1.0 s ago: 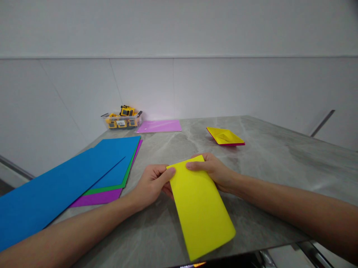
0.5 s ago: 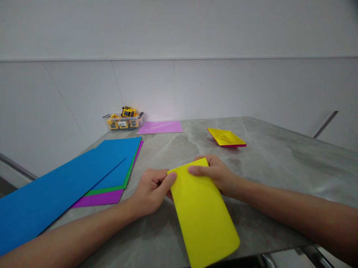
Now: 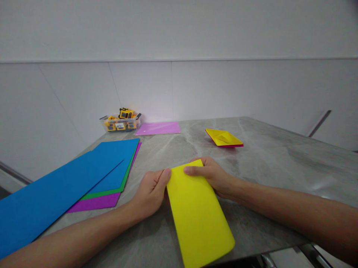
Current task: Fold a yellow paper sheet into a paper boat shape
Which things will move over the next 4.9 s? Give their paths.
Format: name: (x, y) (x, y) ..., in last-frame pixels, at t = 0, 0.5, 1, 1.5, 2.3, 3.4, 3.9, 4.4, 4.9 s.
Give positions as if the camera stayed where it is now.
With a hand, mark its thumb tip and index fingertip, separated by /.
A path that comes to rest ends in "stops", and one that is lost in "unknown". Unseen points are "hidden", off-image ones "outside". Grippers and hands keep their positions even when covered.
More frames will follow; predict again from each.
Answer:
folded yellow paper sheet: (197, 208) (191, 212) (190, 204) (191, 201) (190, 193) (197, 190) (195, 196) (199, 205) (196, 204)
left hand: (173, 171)/(170, 191) (168, 168)/(168, 187) (168, 166)/(166, 182) (172, 167)/(172, 179) (178, 173)/(174, 195) (181, 186)/(174, 201) (172, 168)/(169, 186) (174, 169)/(167, 191) (179, 178)/(178, 203)
right hand: (183, 172)/(183, 177) (186, 158)/(190, 170) (182, 163)/(182, 175) (182, 169)/(180, 173) (183, 171)/(179, 168) (188, 173)/(181, 167) (186, 181)/(181, 175) (187, 156)/(189, 169) (190, 154)/(195, 173)

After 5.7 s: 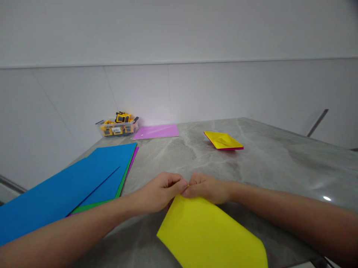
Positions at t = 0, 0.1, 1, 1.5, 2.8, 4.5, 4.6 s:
folded yellow paper sheet: (208, 234) (206, 223) (187, 203) (185, 200) (173, 181) (178, 199) (172, 195)
left hand: (192, 182)/(182, 196) (196, 174)/(184, 185) (181, 158)/(175, 166) (178, 155)/(172, 163) (166, 143)/(160, 152) (194, 173)/(197, 167) (185, 172)/(182, 170)
right hand: (181, 194)/(200, 200) (182, 184)/(199, 192) (180, 169)/(193, 187) (183, 172)/(194, 192) (183, 176)/(184, 186) (188, 177)/(197, 184) (189, 177)/(200, 183)

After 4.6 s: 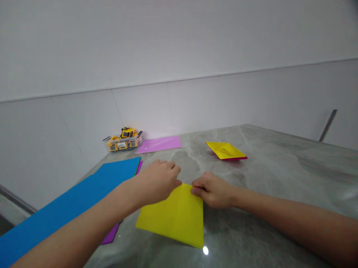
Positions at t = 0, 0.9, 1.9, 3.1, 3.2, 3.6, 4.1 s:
folded yellow paper sheet: (175, 213) (198, 227) (171, 189) (200, 195) (201, 195) (208, 203) (209, 199)
left hand: (186, 188)/(184, 186) (197, 195)/(194, 206) (162, 153)/(156, 163) (191, 187)/(189, 195) (191, 187)/(191, 195) (196, 199)/(200, 202) (200, 211)/(209, 210)
right hand: (192, 193)/(203, 199) (185, 188)/(200, 193) (191, 177)/(201, 198) (194, 171)/(190, 163) (194, 170)/(192, 163) (196, 167)/(198, 170) (199, 164)/(200, 166)

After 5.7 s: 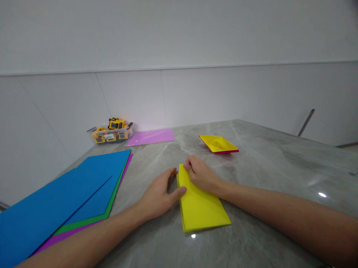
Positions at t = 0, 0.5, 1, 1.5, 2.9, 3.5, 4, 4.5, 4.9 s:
folded yellow paper sheet: (200, 200) (186, 203) (193, 199) (198, 196) (174, 164) (173, 164) (168, 177) (172, 186) (172, 191)
left hand: (185, 186)/(179, 169) (181, 177)/(185, 175) (180, 186)/(190, 182) (182, 204)/(197, 186) (172, 169)/(171, 165) (172, 171)/(170, 166) (158, 156)/(163, 166) (166, 158)/(170, 171) (169, 160)/(171, 175)
right hand: (186, 164)/(186, 168) (185, 162)/(185, 166) (187, 161)/(189, 167) (189, 159)/(191, 165) (181, 172)/(185, 188) (182, 184)/(190, 197) (169, 204)/(183, 219) (177, 187)/(192, 200) (180, 187)/(198, 198)

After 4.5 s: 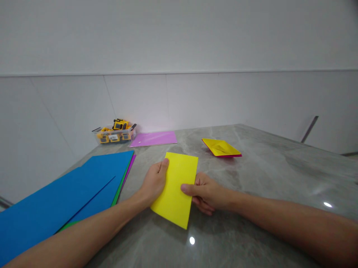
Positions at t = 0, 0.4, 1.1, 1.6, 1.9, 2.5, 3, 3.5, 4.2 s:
folded yellow paper sheet: (176, 188) (177, 193) (173, 195) (177, 192) (175, 205) (176, 233) (175, 218) (162, 201) (179, 210)
left hand: (171, 160)/(174, 173) (174, 162)/(175, 177) (173, 164)/(173, 178) (171, 162)/(172, 176) (172, 162)/(172, 174) (189, 183)/(186, 190) (174, 167)/(169, 173) (165, 157)/(159, 164) (172, 187)/(171, 195)
right hand: (182, 188)/(196, 202) (186, 188)/(202, 201) (196, 166)/(215, 196) (193, 166)/(207, 184) (190, 173)/(203, 192) (179, 197)/(197, 204) (178, 189)/(198, 203) (184, 205)/(204, 217) (187, 183)/(189, 187)

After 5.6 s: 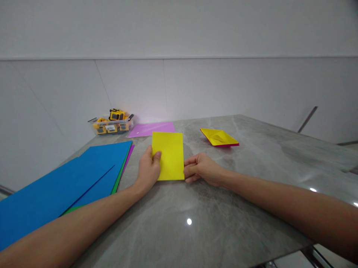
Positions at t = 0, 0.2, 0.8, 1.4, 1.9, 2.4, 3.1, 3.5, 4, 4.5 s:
right hand: (184, 175)/(178, 171) (183, 177)/(176, 172) (185, 178)/(177, 171) (187, 176)/(181, 168) (187, 177)/(180, 170) (186, 173)/(181, 168) (187, 173)/(184, 168) (188, 173)/(185, 169) (186, 171)/(184, 169) (193, 157)/(199, 162)

